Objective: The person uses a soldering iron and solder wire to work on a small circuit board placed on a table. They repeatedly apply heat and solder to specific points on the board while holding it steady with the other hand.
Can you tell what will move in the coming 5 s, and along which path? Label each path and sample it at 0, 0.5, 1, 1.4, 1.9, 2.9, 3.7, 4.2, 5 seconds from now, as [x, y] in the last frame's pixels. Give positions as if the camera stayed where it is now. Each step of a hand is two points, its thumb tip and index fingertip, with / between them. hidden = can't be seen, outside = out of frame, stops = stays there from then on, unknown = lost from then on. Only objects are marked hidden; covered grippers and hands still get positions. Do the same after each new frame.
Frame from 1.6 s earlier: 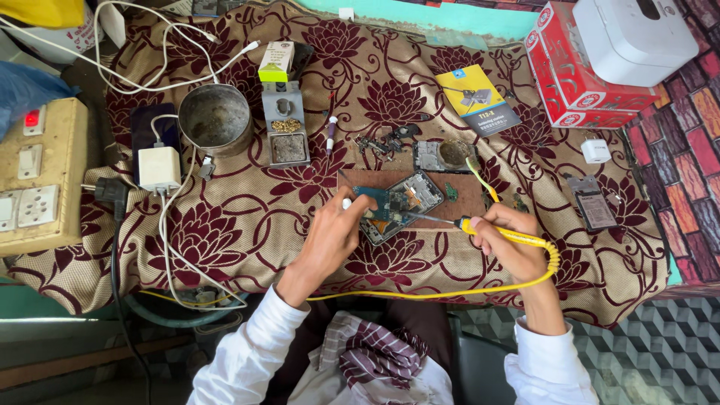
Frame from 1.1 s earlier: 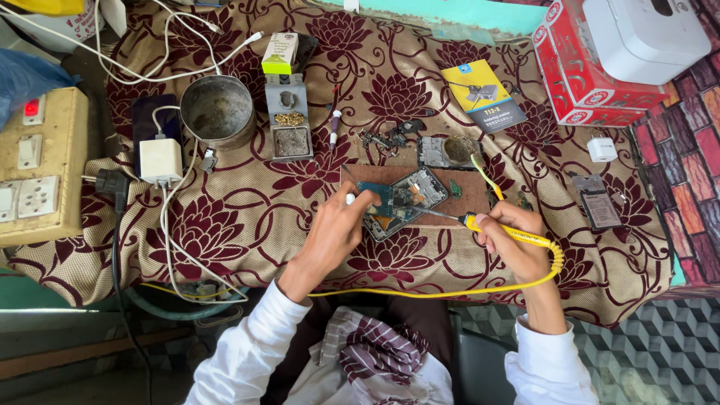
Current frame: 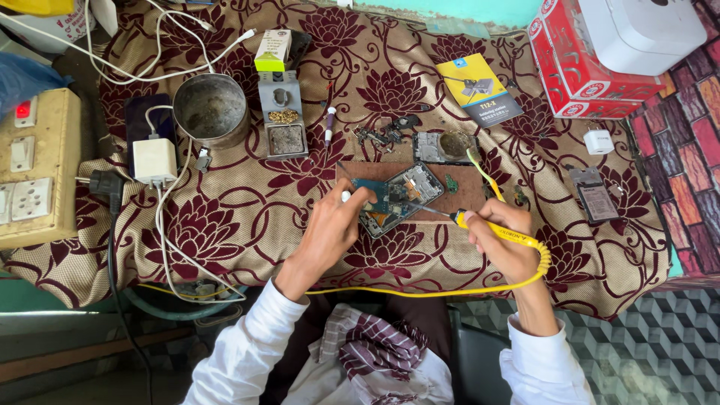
right hand: [469, 217]/[476, 232] [475, 213]/[484, 232] [472, 215]/[475, 229] [472, 215]/[479, 228] [476, 210]/[482, 229] [475, 209]/[479, 226] [477, 207]/[479, 226] [471, 214]/[473, 226] [477, 205]/[481, 225]

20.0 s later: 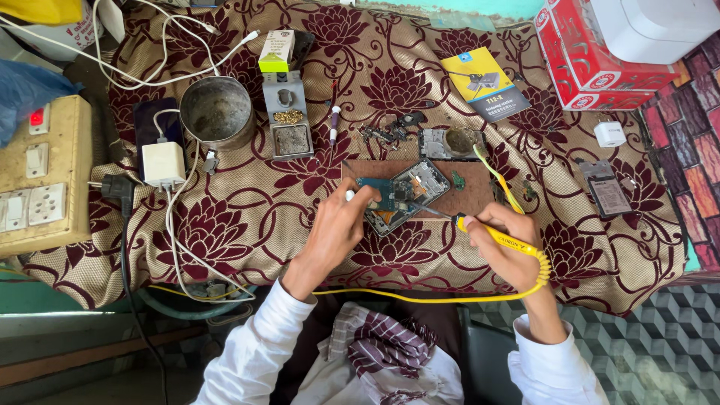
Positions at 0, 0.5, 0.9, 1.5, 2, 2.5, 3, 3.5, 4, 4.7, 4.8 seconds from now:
yellow soldering iron: [476, 228] [476, 229] [480, 224] [479, 226] [488, 219] stops
right hand: [471, 224]/[476, 235] [471, 224]/[477, 235] [476, 215]/[484, 236] [472, 225]/[479, 231] [484, 214]/[488, 226] [480, 215]/[484, 227] [478, 220]/[484, 227] [480, 220]/[484, 223] [482, 211]/[488, 228] stops

